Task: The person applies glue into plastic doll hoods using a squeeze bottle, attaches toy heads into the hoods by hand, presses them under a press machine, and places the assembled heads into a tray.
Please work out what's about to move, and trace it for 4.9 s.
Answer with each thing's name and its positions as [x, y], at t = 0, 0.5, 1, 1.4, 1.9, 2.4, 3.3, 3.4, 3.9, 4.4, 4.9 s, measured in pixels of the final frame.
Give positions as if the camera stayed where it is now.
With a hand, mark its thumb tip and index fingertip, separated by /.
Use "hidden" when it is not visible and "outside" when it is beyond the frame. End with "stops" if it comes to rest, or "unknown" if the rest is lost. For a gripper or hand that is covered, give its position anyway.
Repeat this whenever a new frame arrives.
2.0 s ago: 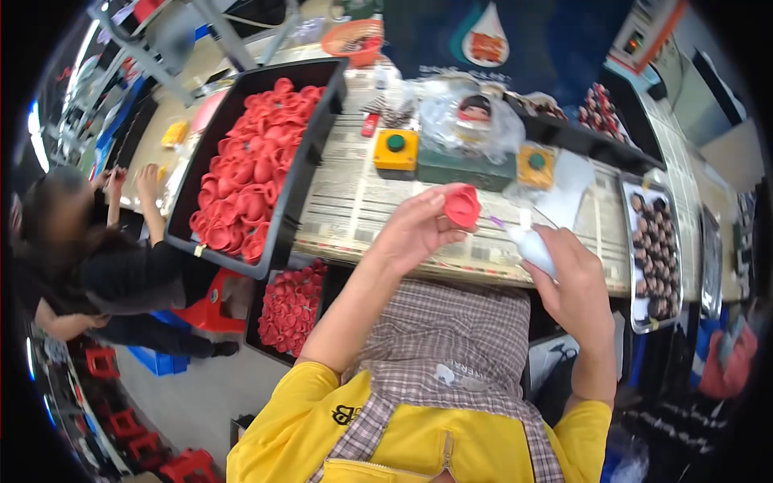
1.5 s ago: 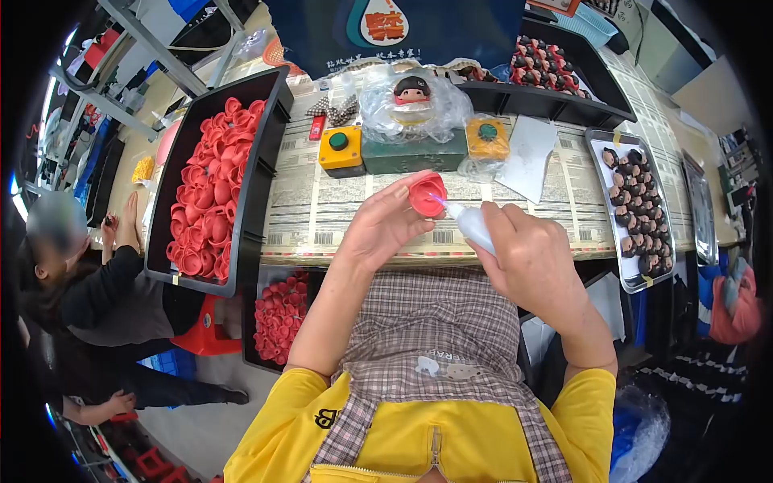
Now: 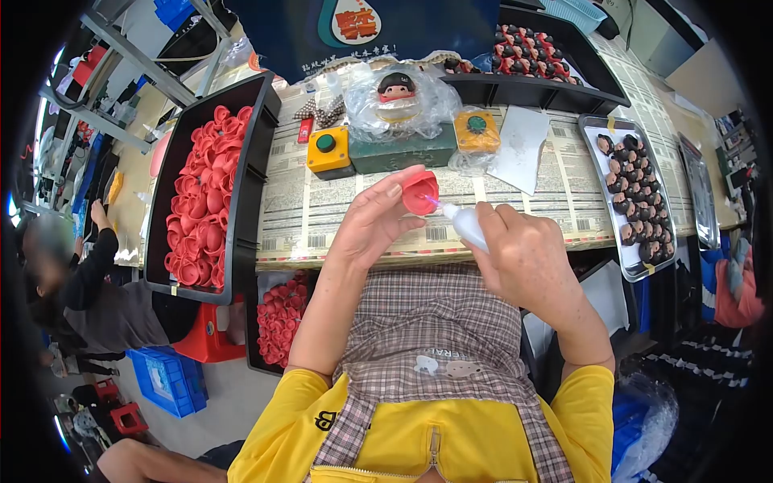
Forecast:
white squeeze glue bottle: [467, 225] [473, 215] [475, 220] [463, 233] [498, 228] [532, 184] stops
red plastic doll hood: [420, 193] [422, 191] [414, 184] [420, 187] [414, 184] [418, 191] [441, 202] [440, 203] [437, 205] [445, 208] [452, 215]
black-haired doll head: hidden hidden hidden hidden hidden hidden [494, 209] [467, 214] [448, 215] [456, 216] [459, 214]
left hand: [397, 184]/[418, 169] [399, 182]/[420, 166] [390, 183]/[410, 158] [397, 186]/[421, 161] [393, 182]/[414, 156] [404, 184]/[419, 165] [419, 198]/[435, 179] [420, 203]/[434, 180] [424, 216]/[432, 184] [435, 223]/[440, 189] [454, 218]/[448, 193]
right hand: [481, 243]/[491, 228] [478, 230]/[494, 219] [481, 235]/[497, 226] [467, 247]/[485, 240] [497, 241]/[507, 216] [538, 197]/[559, 184] [497, 229]/[503, 197] [470, 234]/[476, 199] [448, 234]/[455, 201] [451, 236]/[460, 202] [450, 221]/[461, 186]

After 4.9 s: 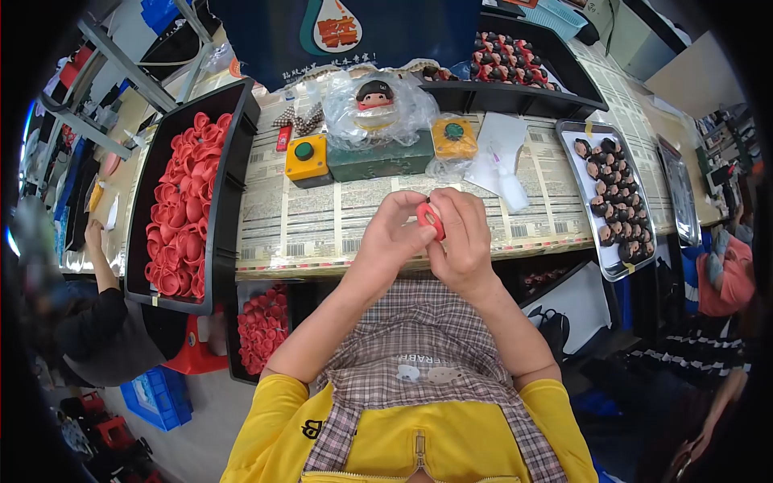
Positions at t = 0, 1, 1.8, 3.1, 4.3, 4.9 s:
red plastic doll hood: [430, 221] [331, 101] hidden [374, 107] stops
black-haired doll head: [437, 220] [309, 103] hidden [374, 95] stops
doll head in red hood: [374, 97] [377, 99] [567, 61] hidden hidden hidden
left hand: [432, 224]/[426, 200] [335, 98]/[332, 95] [371, 110]/[351, 132] [281, 210]/[267, 166] [166, 215]/[162, 199] [163, 210]/[156, 205]
right hand: [428, 227]/[438, 193] [370, 107]/[383, 99] [561, 64]/[571, 53] [457, 153]/[446, 123] [446, 129]/[436, 91] [478, 158]/[471, 128]

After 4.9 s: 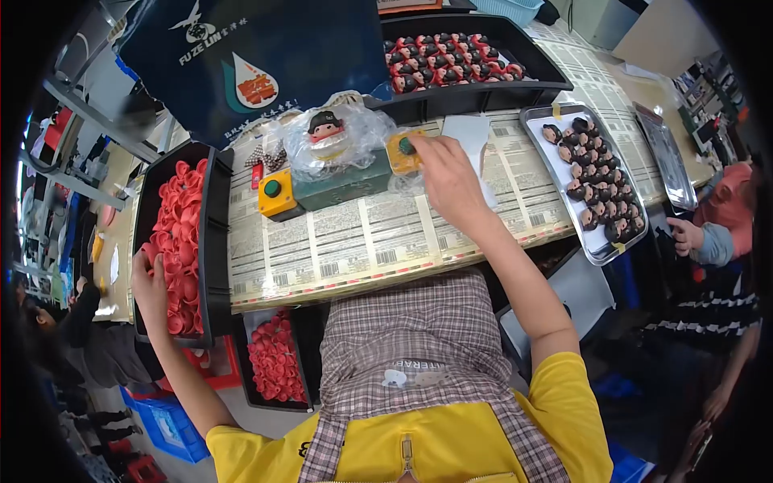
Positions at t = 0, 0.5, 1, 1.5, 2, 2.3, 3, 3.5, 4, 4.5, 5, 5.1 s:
white squeeze glue bottle: [486, 193] [486, 193] [486, 193] [486, 193] [486, 193] [486, 193] [474, 192] [452, 220] [409, 256] [397, 257] stops
red plastic doll hood: [150, 254] [328, 247] [342, 274] [337, 274] [345, 268] [356, 260] [377, 215] [366, 226] [358, 232] stops
left hand: [158, 259]/[151, 255] [344, 259]/[324, 233] [355, 285]/[338, 254] [352, 288]/[332, 256] [361, 281]/[341, 247] [372, 276]/[356, 242] [394, 233]/[384, 193] [346, 219]/[363, 200] [331, 225]/[356, 208] stops
right hand: [430, 169]/[417, 141] [633, 150]/[629, 85] [650, 187]/[644, 154] [663, 192]/[656, 161] [718, 205]/[702, 150] unknown

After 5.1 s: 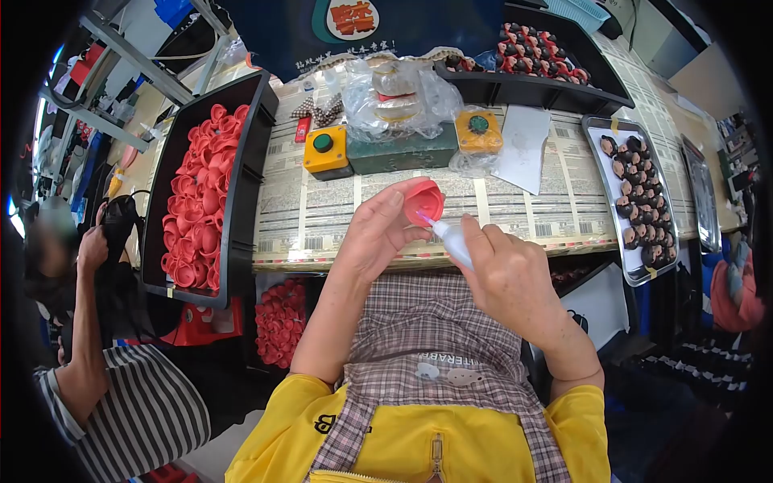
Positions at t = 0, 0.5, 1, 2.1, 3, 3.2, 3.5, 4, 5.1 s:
white squeeze glue bottle: [455, 240] [474, 237] [472, 231] [465, 247] [527, 175] [524, 175] [530, 185] stops
left hand: [397, 190]/[422, 180] [398, 188]/[422, 179] [402, 191]/[423, 180] [406, 190]/[425, 172] [392, 191]/[417, 177] [393, 192]/[418, 179] [392, 191]/[416, 179] [390, 190]/[416, 179] [412, 203]/[437, 191]
right hand: [464, 259]/[471, 220] [475, 252]/[487, 217] [474, 248]/[488, 213] [464, 263]/[479, 230] [525, 189]/[539, 166] [526, 190]/[544, 167] [552, 186]/[568, 166] [594, 194]/[603, 177] [622, 180]/[625, 160]

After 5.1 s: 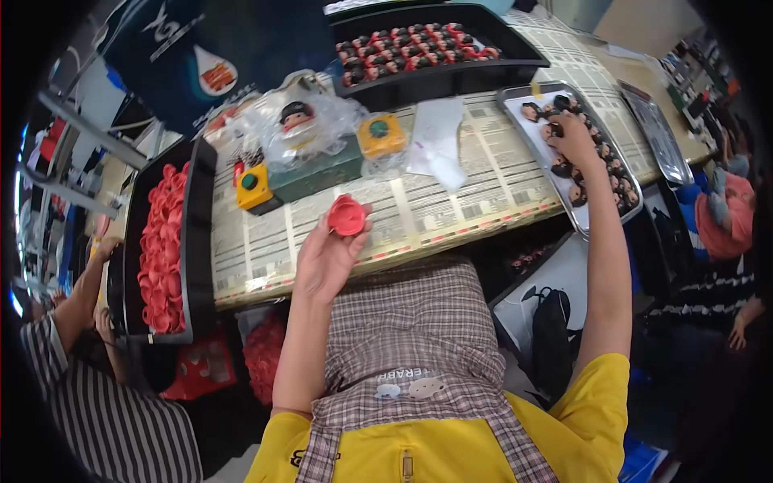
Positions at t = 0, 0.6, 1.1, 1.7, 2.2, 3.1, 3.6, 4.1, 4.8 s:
red plastic doll hood: [347, 216] [345, 236] [339, 241] [365, 232] [316, 247] [277, 249] [270, 250] stops
black-haired doll head: [554, 130] [354, 242] [354, 245] [379, 235] [317, 237] hidden hidden hidden hidden
left hand: [321, 215]/[346, 199] [328, 240]/[342, 213] [333, 249]/[340, 218] [361, 245]/[363, 215] [325, 254]/[315, 236] [88, 351]/[78, 346] [120, 295]/[114, 288] [123, 289]/[129, 286] [122, 293]/[126, 290]
right hand: [553, 140]/[552, 119] [365, 260]/[355, 225] [360, 264]/[353, 229] [382, 255]/[379, 221] [315, 260]/[309, 227] [280, 259]/[267, 236] [270, 258]/[265, 240] stops

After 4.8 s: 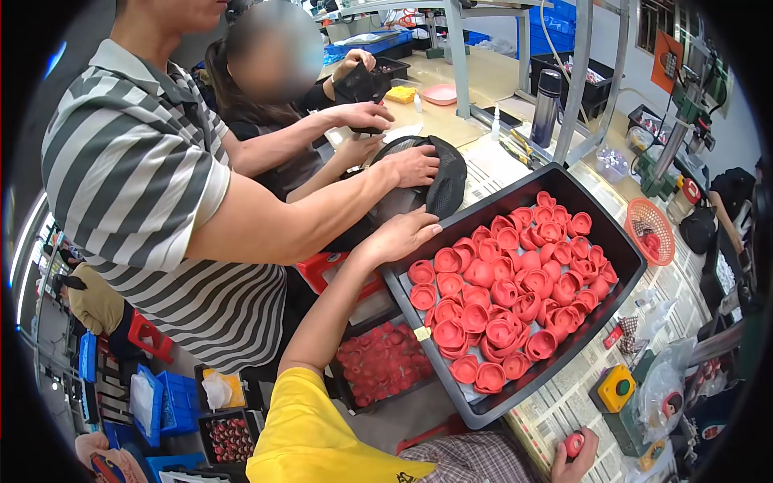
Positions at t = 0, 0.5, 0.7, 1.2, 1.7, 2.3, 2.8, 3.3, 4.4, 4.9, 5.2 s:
red plastic doll hood: [574, 444] [574, 444] [574, 443] [575, 443] [573, 444] [573, 442] [574, 449] outside [585, 432] [593, 424] [614, 401]
black-haired doll head: hidden hidden hidden hidden hidden hidden hidden hidden [584, 439] [593, 430] [613, 406]
left hand: [438, 229]/[436, 222] [438, 220]/[436, 197] [443, 226]/[442, 207] [444, 225]/[443, 216] [446, 227]/[445, 217] [445, 230]/[445, 215] [447, 228]/[445, 209] [561, 450]/[590, 431] [584, 456]/[599, 421] [592, 447]/[605, 413] [613, 424]/[626, 386]

